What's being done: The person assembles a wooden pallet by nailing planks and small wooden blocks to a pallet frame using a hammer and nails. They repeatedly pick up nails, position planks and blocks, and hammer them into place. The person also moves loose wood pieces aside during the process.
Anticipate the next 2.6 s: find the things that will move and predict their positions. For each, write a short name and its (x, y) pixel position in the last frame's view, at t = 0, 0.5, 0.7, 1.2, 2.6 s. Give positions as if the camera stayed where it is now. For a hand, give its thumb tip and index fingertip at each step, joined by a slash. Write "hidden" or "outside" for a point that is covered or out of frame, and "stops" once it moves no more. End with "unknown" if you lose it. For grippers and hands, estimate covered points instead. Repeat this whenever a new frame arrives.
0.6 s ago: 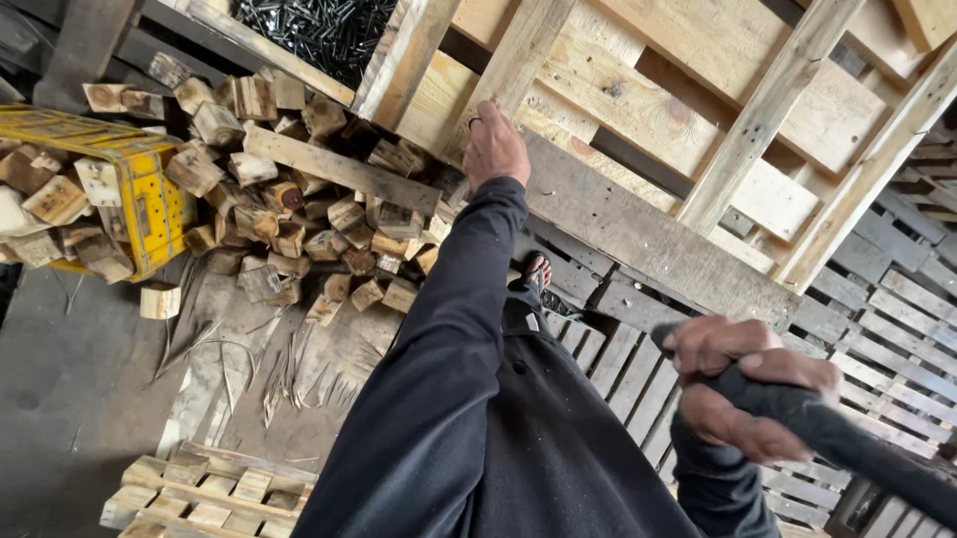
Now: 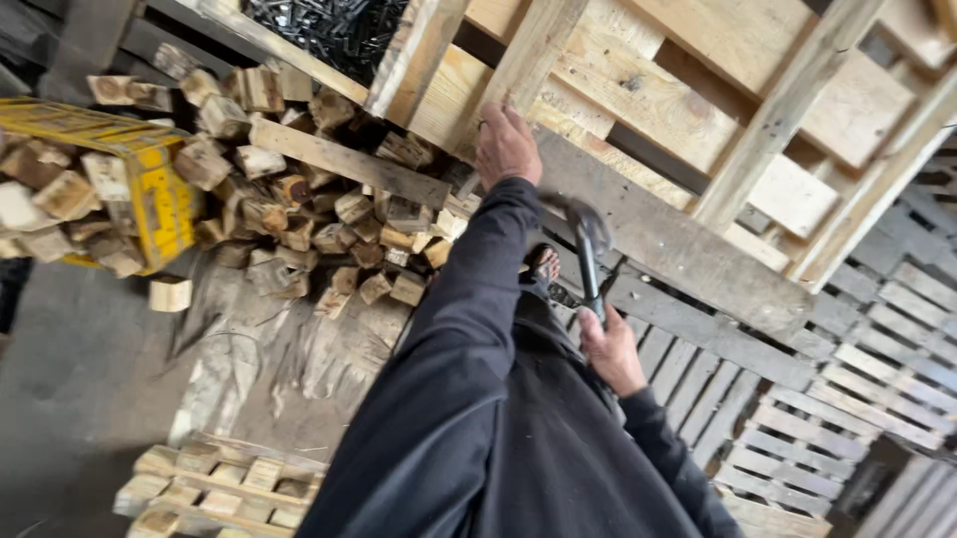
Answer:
claw hammer with black grip: (588, 269) (594, 263) (621, 264) (603, 247) (619, 258)
left hand: (512, 105)/(500, 109) (511, 101)/(500, 109) (512, 106)/(504, 109) (451, 116)/(472, 118) (536, 150)/(536, 147)
right hand: (582, 306)/(584, 319) (590, 304)/(593, 306) (592, 307)/(596, 302) (598, 291)/(599, 299) (617, 303)/(617, 314)

